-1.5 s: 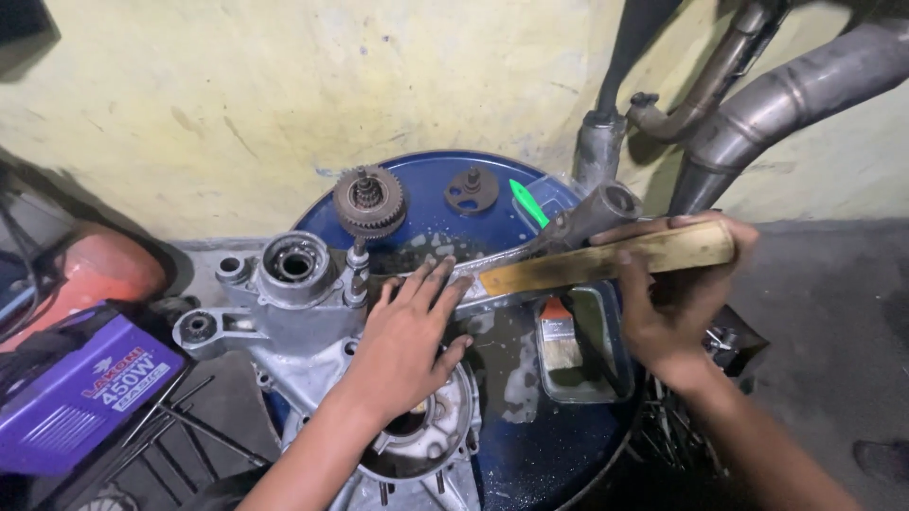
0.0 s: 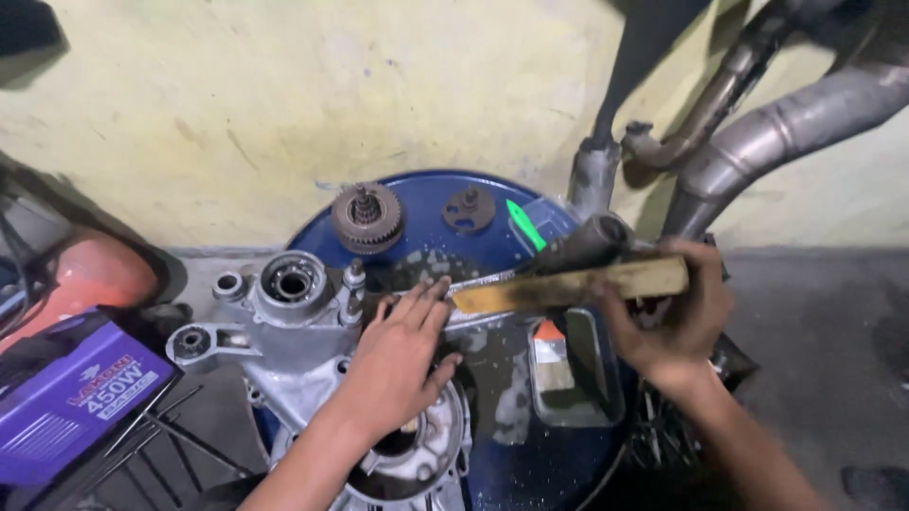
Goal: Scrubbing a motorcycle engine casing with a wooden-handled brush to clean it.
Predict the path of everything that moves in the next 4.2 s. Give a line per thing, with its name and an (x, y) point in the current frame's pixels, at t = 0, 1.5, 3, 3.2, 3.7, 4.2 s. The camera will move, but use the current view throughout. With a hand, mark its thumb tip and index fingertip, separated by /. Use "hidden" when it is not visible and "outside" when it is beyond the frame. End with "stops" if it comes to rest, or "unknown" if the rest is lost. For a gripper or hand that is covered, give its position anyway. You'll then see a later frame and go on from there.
wooden-handled wire brush: (571, 288) (598, 307) (661, 288) (625, 301) (636, 318) (672, 308)
left hand: (457, 358)/(452, 304) (460, 357)/(454, 291) (460, 356)/(455, 292) (459, 354)/(458, 295) (459, 354)/(470, 296) (459, 352)/(467, 296)
right hand: (604, 279)/(657, 251) (614, 315)/(625, 302) (681, 259)/(713, 285) (639, 279)/(659, 296) (648, 305)/(667, 315) (696, 286)/(714, 303)

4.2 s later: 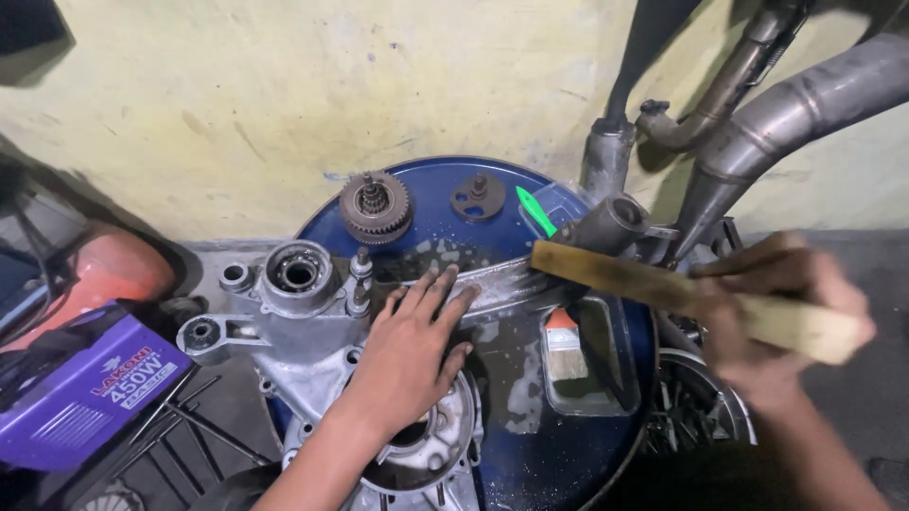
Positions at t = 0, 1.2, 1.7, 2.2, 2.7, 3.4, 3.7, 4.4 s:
wooden-handled wire brush: (689, 297) (679, 304) (671, 291) (705, 283) (706, 303) (610, 289) (614, 288) (623, 329)
left hand: (468, 344)/(475, 286) (470, 347)/(472, 287) (469, 347)/(471, 287) (473, 361)/(491, 304) (472, 358)/(473, 314) (471, 360)/(480, 316) (460, 351)/(456, 316) (458, 342)/(452, 315)
right hand: (715, 273)/(734, 291) (709, 285)/(724, 295) (699, 267)/(719, 276) (761, 257)/(764, 262) (758, 293)/(782, 288) (598, 275)/(618, 282) (608, 274)/(634, 291) (632, 304)/(644, 344)

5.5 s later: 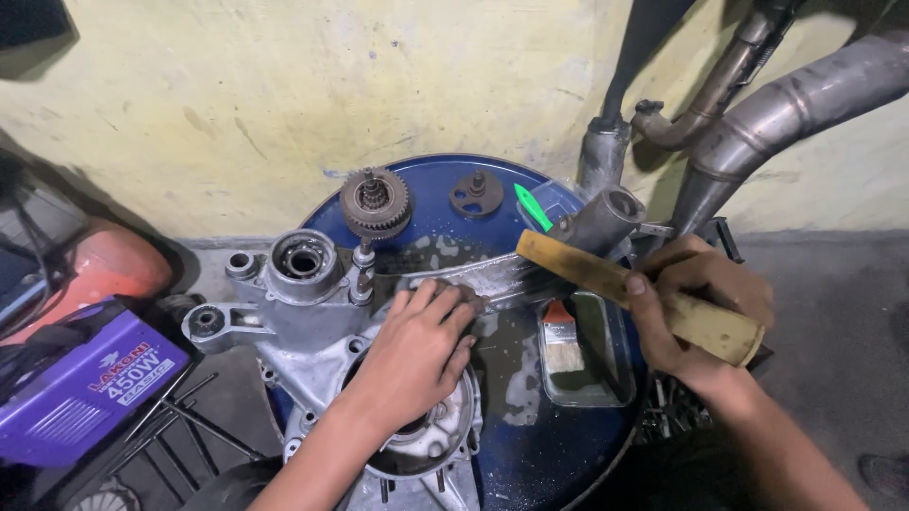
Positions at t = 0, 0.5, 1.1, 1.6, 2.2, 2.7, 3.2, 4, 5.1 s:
wooden-handled wire brush: (636, 294) (612, 261) (613, 292) (614, 301) (608, 307) (629, 307) (606, 278) (591, 267) (591, 289)
right hand: (636, 272)/(654, 295) (607, 223)/(628, 260) (617, 260)/(644, 288) (615, 287)/(638, 304) (576, 330)/(633, 301) (634, 330)/(690, 310) (606, 285)/(650, 262) (603, 271)/(647, 255) (618, 305)/(656, 297)

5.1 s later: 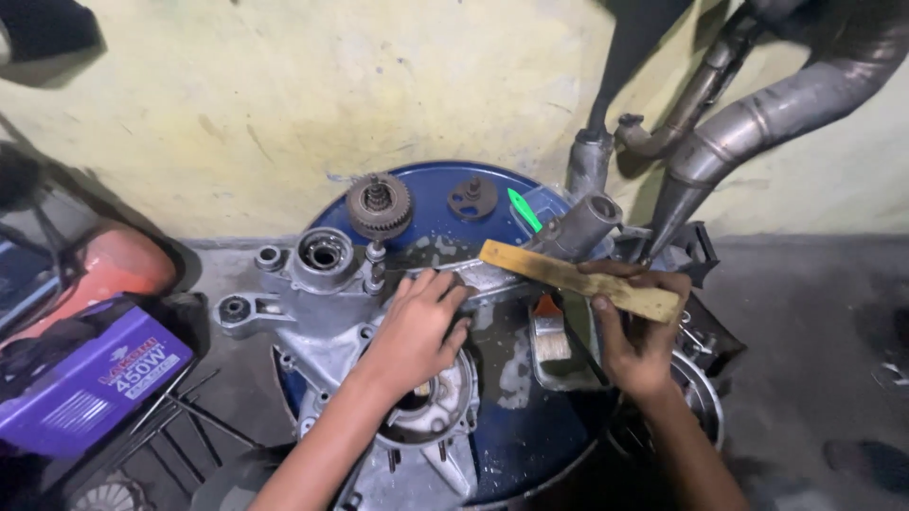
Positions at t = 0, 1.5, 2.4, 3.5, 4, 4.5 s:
wooden-handled wire brush: (579, 280) (545, 259) (646, 320) (638, 301) (620, 287) (529, 327)
left hand: (468, 325)/(469, 300) (469, 328)/(470, 300) (469, 332)/(468, 301) (465, 330)/(465, 300) (466, 337)/(474, 287) (458, 325)/(454, 288)
right hand: (602, 293)/(633, 286) (537, 272)/(542, 252) (674, 354)/(715, 335) (672, 312)/(731, 303) (642, 312)/(685, 300) (570, 329)/(524, 344)

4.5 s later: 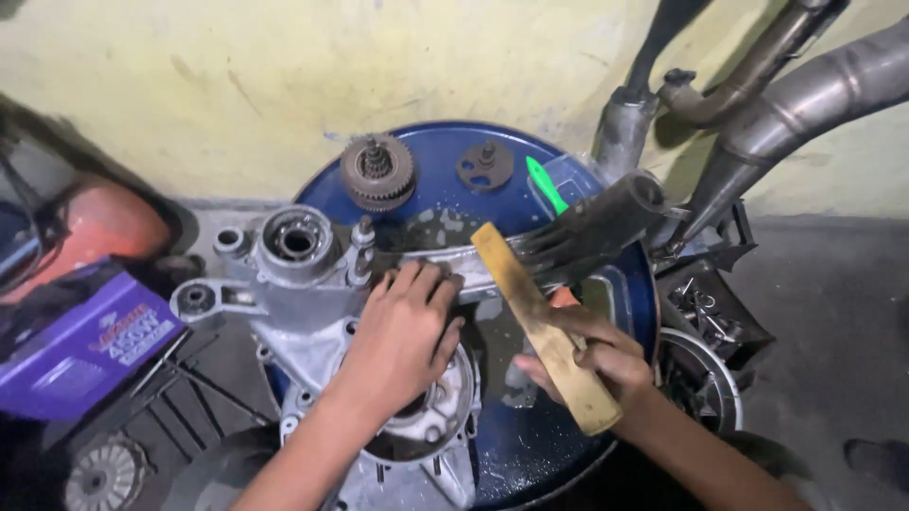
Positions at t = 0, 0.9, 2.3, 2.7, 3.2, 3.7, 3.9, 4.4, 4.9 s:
wooden-handled wire brush: (541, 324) (562, 331) (569, 347) (562, 332) (558, 335) (551, 323) (540, 341) (535, 335) (535, 330)
right hand: (589, 330)/(534, 344) (540, 356)/(564, 357) (545, 369)/(565, 378) (529, 364)/(545, 378) (537, 364)/(556, 376) (531, 355)/(550, 366) (521, 355)/(542, 377) (510, 351)/(524, 353) (512, 348)/(523, 355)

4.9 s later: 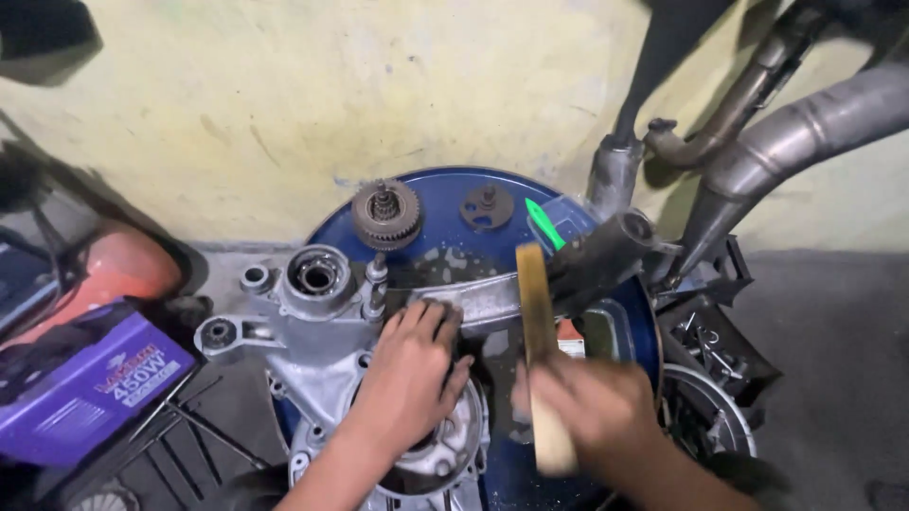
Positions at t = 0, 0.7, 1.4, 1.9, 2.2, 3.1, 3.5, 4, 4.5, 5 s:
wooden-handled wire brush: (541, 355) (550, 366) (536, 374) (533, 408) (555, 400) (544, 333) (587, 336) (589, 348) (573, 350) (628, 363)
right hand: (520, 373)/(530, 379) (526, 377)/(536, 377) (508, 395)/(530, 421) (498, 465)/(526, 476) (521, 448)/(520, 421) (519, 379)/(515, 362) (555, 374)/(563, 363) (549, 387)/(562, 380) (540, 407)/(574, 405) (582, 393)/(621, 420)

